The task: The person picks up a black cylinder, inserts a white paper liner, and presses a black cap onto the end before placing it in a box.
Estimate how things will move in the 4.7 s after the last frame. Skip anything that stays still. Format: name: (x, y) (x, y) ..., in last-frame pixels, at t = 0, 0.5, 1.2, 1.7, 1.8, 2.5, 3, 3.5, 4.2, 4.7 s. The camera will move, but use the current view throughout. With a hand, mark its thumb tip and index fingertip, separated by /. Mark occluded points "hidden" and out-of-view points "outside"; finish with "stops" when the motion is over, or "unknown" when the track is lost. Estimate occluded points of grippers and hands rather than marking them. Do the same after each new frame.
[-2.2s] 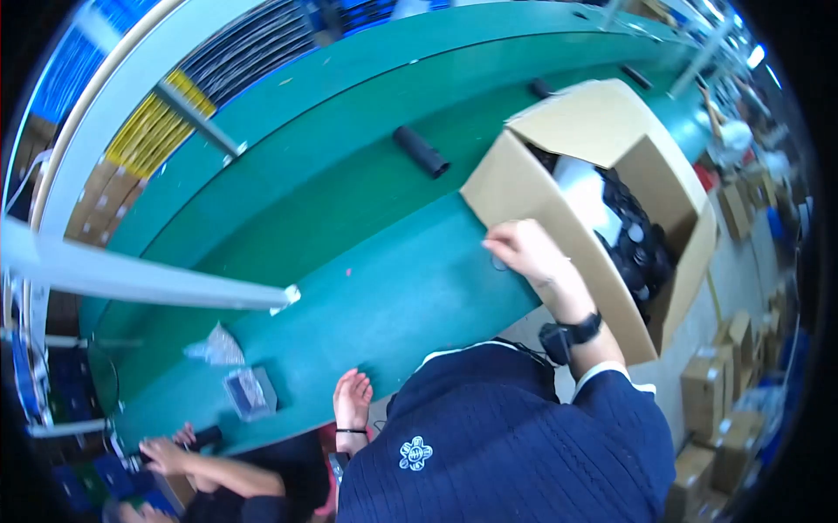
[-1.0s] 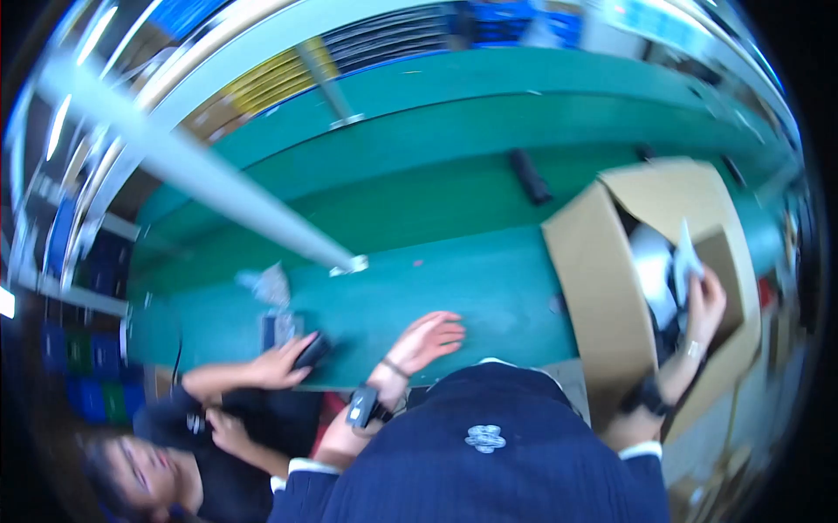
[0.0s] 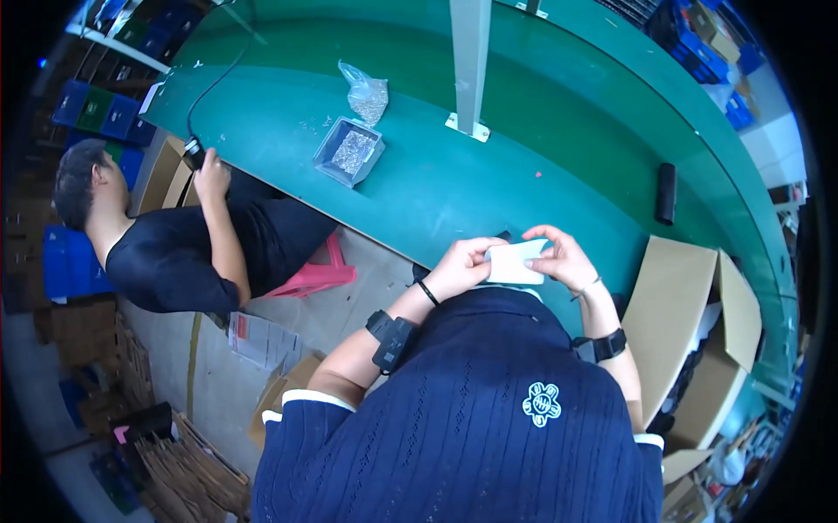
black cylinder: (503, 238) (503, 238) (503, 238) (503, 238) (503, 238) (503, 238) (503, 238) (503, 238) (503, 238) (485, 258)
white paper liner: (516, 263) (523, 270) (511, 272) (514, 265) (512, 260) (516, 262) (518, 258) (523, 270) (521, 273) (551, 246)
left hand: (494, 263)/(509, 245) (494, 263)/(514, 253) (491, 262)/(505, 253) (494, 244)/(498, 239) (492, 237)/(496, 234) (499, 251)/(503, 246) (496, 254)/(504, 244) (499, 269)/(515, 250) (495, 272)/(505, 268) (460, 279)/(455, 251)
right hand: (529, 262)/(528, 234) (544, 248)/(535, 249) (542, 237)/(528, 240) (552, 302)/(530, 275) (549, 296)/(530, 269) (534, 263)/(540, 240) (534, 254)/(536, 213) (537, 273)/(526, 242) (541, 248)/(532, 252) (571, 244)/(568, 235)

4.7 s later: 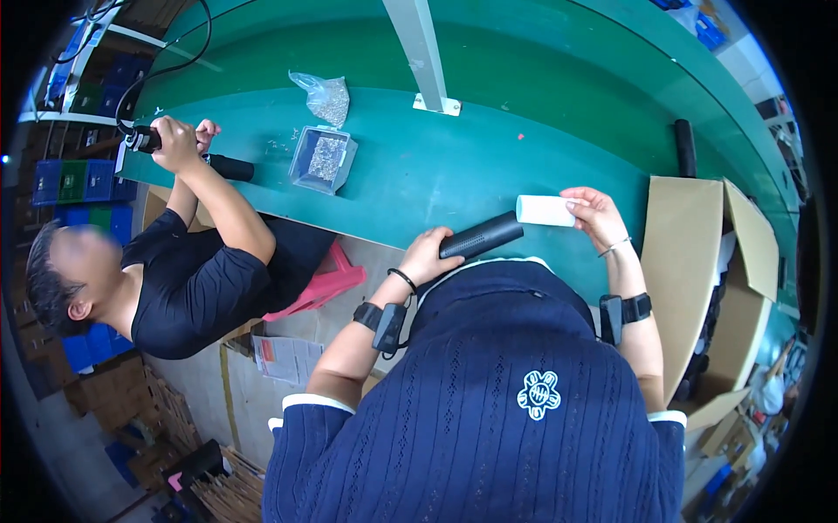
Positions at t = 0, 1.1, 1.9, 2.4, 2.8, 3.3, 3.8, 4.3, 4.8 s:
black cylinder: (481, 237) (524, 214) (518, 227) (511, 236) (509, 238) (494, 227) (490, 228) (479, 208) (490, 206)
white paper liner: (547, 211) (554, 197) (531, 220) (520, 231) (520, 232) (506, 213) (502, 216) (474, 179) (502, 197)
round black cap: (632, 253) (632, 253) (632, 253) (632, 253) (632, 253) (632, 253) (605, 214) (589, 207) (590, 218)
left hand: (460, 262)/(451, 234) (542, 235)/(529, 189) (530, 248)/(522, 223) (520, 259)/(509, 242) (519, 262)/(516, 247) (509, 243)/(505, 233) (506, 247)/(495, 237) (489, 203)/(476, 168) (515, 224)/(507, 183)
right hand: (568, 204)/(563, 195) (578, 187)/(570, 178) (546, 244)/(539, 229) (533, 257)/(528, 244) (528, 257)/(524, 245) (618, 265)/(626, 240) (619, 213)/(589, 189) (607, 197)/(580, 180) (603, 232)/(576, 191)

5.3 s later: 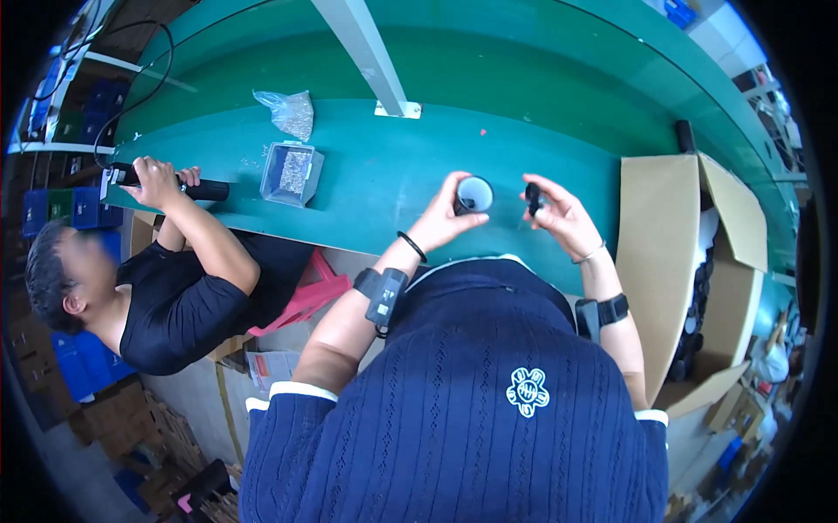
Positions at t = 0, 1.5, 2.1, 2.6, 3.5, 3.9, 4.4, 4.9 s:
black cylinder: (470, 200) (478, 208) (477, 208) (471, 212) (582, 97) (637, 97) (664, 128) (664, 128)
round black cap: (533, 199) (506, 204) (502, 204) (488, 212) hidden hidden hidden hidden
left hand: (486, 218)/(475, 178) (512, 217)/(504, 190) (511, 215)/(502, 188) (510, 229)/(488, 175) (420, 195)/(426, 187) (389, 216)/(393, 213) (461, 190)/(466, 188) (443, 221)/(446, 219)
right hand: (540, 214)/(530, 175) (509, 230)/(506, 190) (504, 229)/(503, 188) (496, 208)/(485, 194) (569, 130)/(590, 112) (611, 110)/(620, 105) (710, 274)/(707, 275) (694, 258)/(696, 258)

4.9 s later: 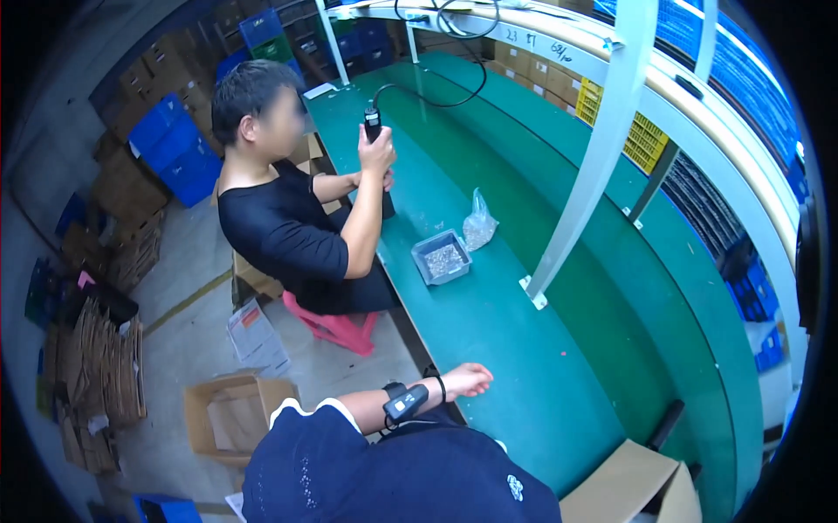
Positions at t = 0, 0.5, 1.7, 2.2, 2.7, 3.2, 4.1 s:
black cylinder: (384, 203) (384, 203) (483, 299) (491, 322) (501, 334) (519, 356) (519, 353)
left hand: (491, 379)/(493, 380) (496, 365)/(498, 368) (463, 325)/(458, 293) (480, 345)/(482, 323) (488, 354)/(492, 322) (502, 373)/(507, 334) (504, 379)/(513, 344)
right hand: outside outside/(645, 515) outside outside outside outside outside

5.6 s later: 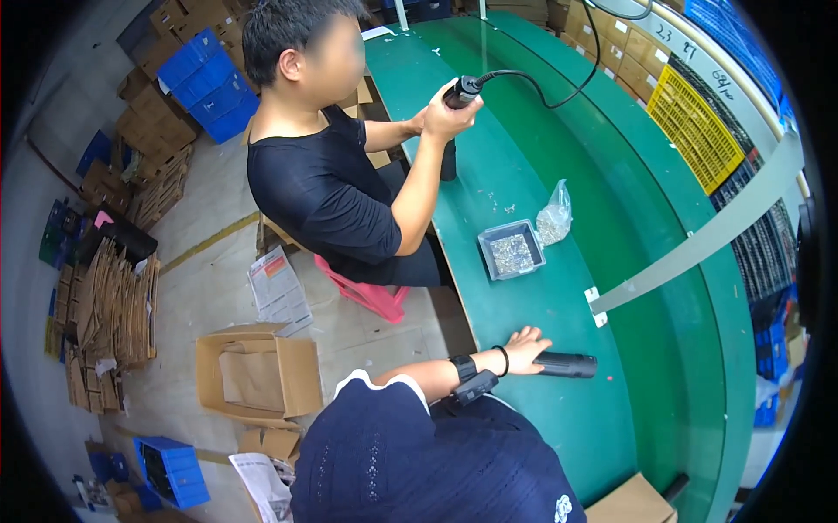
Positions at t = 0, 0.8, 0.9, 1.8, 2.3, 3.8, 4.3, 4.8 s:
black cylinder: (563, 365) (561, 365) (560, 366) (554, 358) (552, 350) (570, 382) (569, 387) (548, 375)
white paper liner: hidden hidden hidden outside outside hidden (607, 396) (592, 389)
left hand: (538, 369)/(549, 344) (537, 369)/(547, 346) (536, 369)/(547, 346) (527, 357)/(543, 337) (523, 360)/(541, 333) (597, 368)/(595, 348) (610, 355)/(623, 375) (573, 369)/(590, 374)
right hand: outside outside outside outside outside outside (605, 432)/(604, 425) (597, 418)/(601, 412)

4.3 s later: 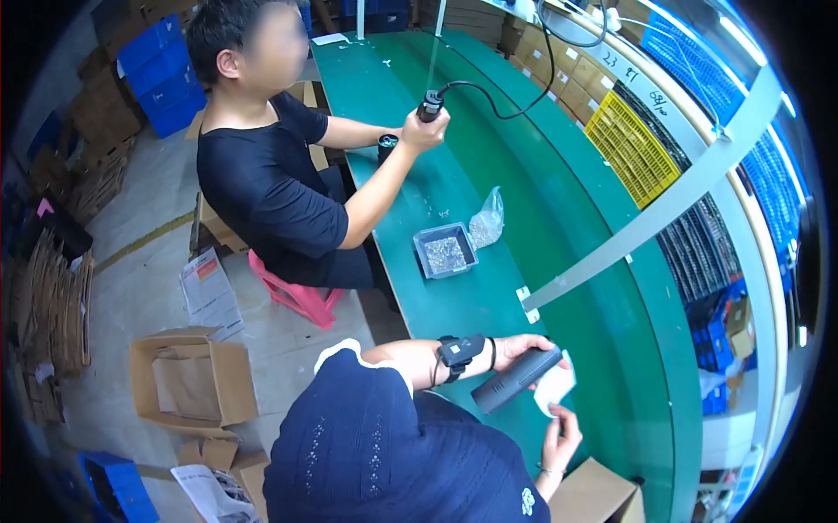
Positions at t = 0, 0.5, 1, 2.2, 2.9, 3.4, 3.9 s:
black cylinder: (516, 379) (495, 368) (486, 382) (498, 380) (503, 395) stops
white paper liner: (555, 384) (539, 379) (527, 402) (549, 400) (547, 391) (522, 393) (511, 397)
left hand: (554, 346)/(568, 365) (519, 360)/(535, 365) (491, 401)/(520, 398) (509, 397)/(520, 374) (513, 411)/(536, 385) (505, 411)/(529, 389) (493, 410)/(502, 401)
right hand: (558, 419)/(555, 412) (547, 406)/(551, 401) (532, 410)/(538, 397) (565, 408)/(576, 396) (554, 400)/(556, 392) (521, 417)/(526, 401) (506, 418)/(512, 409)

